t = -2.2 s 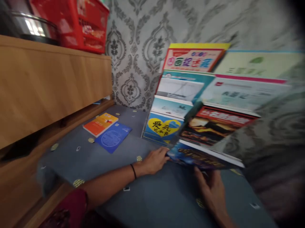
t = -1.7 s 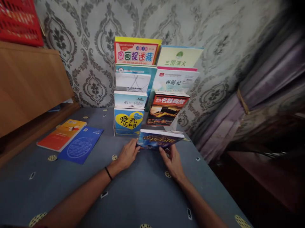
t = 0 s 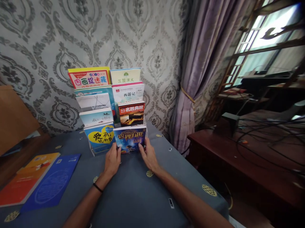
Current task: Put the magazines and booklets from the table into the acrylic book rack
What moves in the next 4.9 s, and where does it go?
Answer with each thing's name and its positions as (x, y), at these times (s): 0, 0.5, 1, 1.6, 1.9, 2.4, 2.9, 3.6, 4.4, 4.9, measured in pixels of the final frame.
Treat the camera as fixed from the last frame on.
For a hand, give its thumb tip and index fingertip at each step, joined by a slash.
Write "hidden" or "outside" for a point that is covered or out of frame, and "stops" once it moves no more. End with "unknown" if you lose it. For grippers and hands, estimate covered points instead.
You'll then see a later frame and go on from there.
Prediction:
dark blue book with gold title: (130, 140) (129, 138) (136, 137) (134, 121) (131, 117) (134, 124) (134, 122) (134, 126) (135, 130) (136, 129)
left hand: (120, 148)/(120, 149) (121, 146)/(121, 142) (126, 144)/(125, 141) (122, 127)/(123, 126) (119, 122)/(120, 123) (122, 127)/(123, 126) (123, 128)/(124, 126) (125, 130)/(125, 130) (125, 133)/(125, 134) (125, 133)/(126, 131)
right hand: (140, 144)/(140, 135) (140, 141)/(140, 131) (144, 139)/(143, 134) (144, 123)/(144, 116) (142, 117)/(141, 115) unknown

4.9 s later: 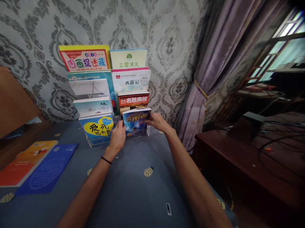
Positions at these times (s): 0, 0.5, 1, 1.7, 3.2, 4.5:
left hand: (124, 126)/(126, 124) (122, 126)/(124, 120) (123, 127)/(123, 119) (122, 128)/(121, 119) (123, 130)/(120, 118) (130, 132)/(135, 123)
right hand: (146, 122)/(145, 121) (145, 121)/(144, 120) (144, 122)/(144, 119) (144, 122)/(143, 118) (143, 121)/(148, 120) (139, 124)/(136, 122)

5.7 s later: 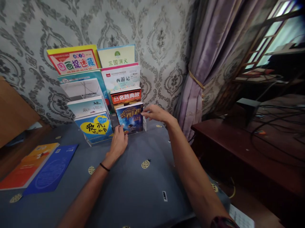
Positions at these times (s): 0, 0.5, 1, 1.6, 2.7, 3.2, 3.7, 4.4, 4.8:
thin blue booklet with white lettering: (53, 168) (53, 168) (53, 168) (53, 168) (51, 166) (52, 166) (55, 175) (96, 185) (97, 186)
left hand: (125, 134)/(125, 125) (126, 134)/(126, 126) (126, 135)/(127, 126) (125, 140)/(127, 132) (70, 162)/(62, 159) (66, 168)/(65, 159) (61, 185)/(72, 172) (91, 217)/(106, 192) (88, 215)/(107, 191)
right hand: (141, 114)/(141, 117) (142, 114)/(142, 117) (142, 116)/(144, 120) (140, 119)/(144, 123) (129, 128)/(132, 130) (128, 128)/(131, 129) (122, 131)/(123, 132) (85, 191)/(84, 178) (105, 175)/(104, 164)

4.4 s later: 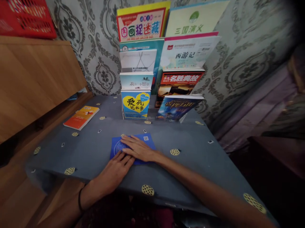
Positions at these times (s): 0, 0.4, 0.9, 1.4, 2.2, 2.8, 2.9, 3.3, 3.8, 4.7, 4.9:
thin blue booklet with white lettering: (132, 149) (133, 150) (142, 133) (139, 139) (142, 145) (146, 163) (145, 160) (147, 135) (154, 122) (184, 107) (195, 99)
left hand: (123, 168)/(136, 158) (120, 165)/(136, 157) (123, 140)/(131, 138) (127, 135)/(129, 129) (150, 174)/(158, 162) (147, 142)/(146, 138) (144, 137)/(140, 138) (130, 122)/(127, 127) (135, 122)/(134, 126) (155, 115)/(155, 117) (157, 116)/(155, 117)
right hand: (122, 150)/(120, 141) (137, 145)/(135, 137) (165, 125)/(155, 130) (153, 133)/(154, 138) (148, 140)/(154, 143) (149, 141)/(149, 144) (150, 141)/(150, 143) (163, 126)/(158, 131) (160, 128)/(158, 130) (188, 110)/(187, 113) (196, 111)/(193, 112)

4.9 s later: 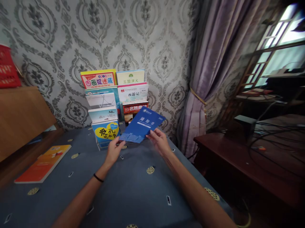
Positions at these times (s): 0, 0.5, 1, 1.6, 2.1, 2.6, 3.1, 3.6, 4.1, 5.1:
thin blue booklet with white lettering: (142, 125) (142, 124) (142, 126) (145, 121) (141, 128) (139, 131) (140, 132) (141, 132) (141, 130) (140, 129)
left hand: (126, 141)/(125, 142) (132, 143)/(128, 139) (128, 142)/(128, 140) (129, 131)/(126, 125) (128, 130)/(129, 131) (127, 133)/(128, 135) stops
right hand: (149, 131)/(150, 132) (149, 133)/(150, 132) (149, 134)/(150, 134) (151, 123)/(152, 122) (148, 126)/(146, 124) unknown

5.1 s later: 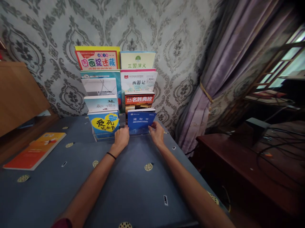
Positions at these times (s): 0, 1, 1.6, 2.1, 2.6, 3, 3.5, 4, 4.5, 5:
left hand: (127, 128)/(127, 128) (129, 122)/(127, 120) (129, 122)/(128, 116) (129, 122)/(127, 114) unknown
right hand: (149, 126)/(149, 124) (148, 120)/(149, 115) (151, 112)/(149, 112) (150, 113)/(149, 111) (149, 114)/(147, 115) (148, 115)/(147, 115) (149, 117)/(148, 115) (151, 118)/(148, 116) (152, 122)/(149, 119) (152, 127)/(149, 123)

